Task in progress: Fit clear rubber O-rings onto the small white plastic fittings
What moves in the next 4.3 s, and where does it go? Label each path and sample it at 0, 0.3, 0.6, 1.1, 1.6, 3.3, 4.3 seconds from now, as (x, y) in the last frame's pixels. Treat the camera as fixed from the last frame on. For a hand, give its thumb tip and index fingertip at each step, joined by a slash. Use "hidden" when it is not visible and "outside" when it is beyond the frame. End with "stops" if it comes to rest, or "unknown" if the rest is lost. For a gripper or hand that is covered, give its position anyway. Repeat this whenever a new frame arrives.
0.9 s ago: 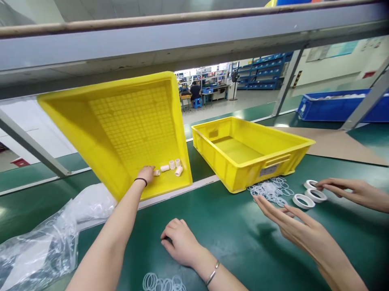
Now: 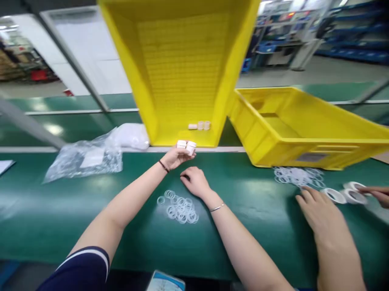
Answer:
white plastic fitting: (191, 148) (151, 183) (152, 188) (153, 188) (155, 190) hidden (224, 188)
white plastic fitting: (182, 145) (143, 180) (151, 183) hidden hidden hidden (160, 186)
left hand: (189, 155)/(189, 147) (153, 183)/(159, 173) (159, 189)/(164, 180) (166, 191)/(166, 184) (167, 192)/(167, 185) unknown
right hand: (181, 180)/(180, 179) (166, 197)/(165, 195) (169, 186)/(169, 185) (167, 188)/(166, 189) (168, 188)/(167, 188) (248, 184)/(258, 180) (174, 194)/(174, 195)

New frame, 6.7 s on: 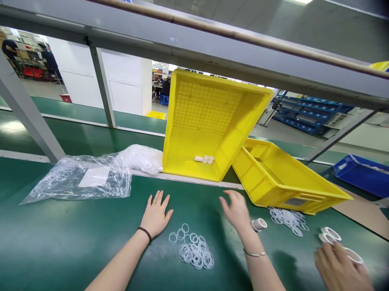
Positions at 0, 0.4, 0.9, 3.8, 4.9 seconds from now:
bunch of three white fittings: (205, 159) (203, 158) (202, 156) (220, 18) (220, 18)
yellow plastic bin: (208, 124) (208, 124) (208, 124) (208, 124) (195, 135)
right hand: (216, 195)/(217, 190) (197, 158)/(197, 156) (194, 157)/(196, 154) (271, 0)/outside (218, 149)/(220, 149)

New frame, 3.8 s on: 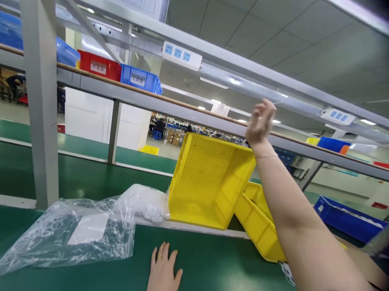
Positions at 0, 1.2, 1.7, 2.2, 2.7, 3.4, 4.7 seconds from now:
yellow plastic bin: (208, 181) (198, 178) (197, 182) stops
right hand: (257, 116)/(263, 107) (220, 192)/(221, 193) (222, 189)/(224, 189) unknown

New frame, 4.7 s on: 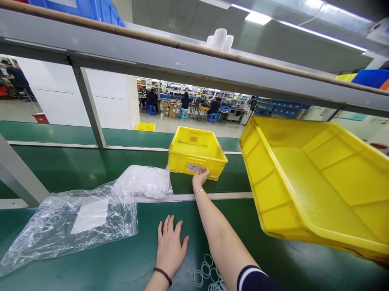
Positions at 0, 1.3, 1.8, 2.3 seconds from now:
yellow plastic bin: (197, 154) (197, 154) (161, 151) (122, 147)
left hand: (184, 236)/(182, 223) (185, 237)/(182, 224) (185, 236)/(179, 224) (181, 235)/(179, 216)
right hand: (199, 171)/(204, 168) (192, 163)/(195, 156) unknown

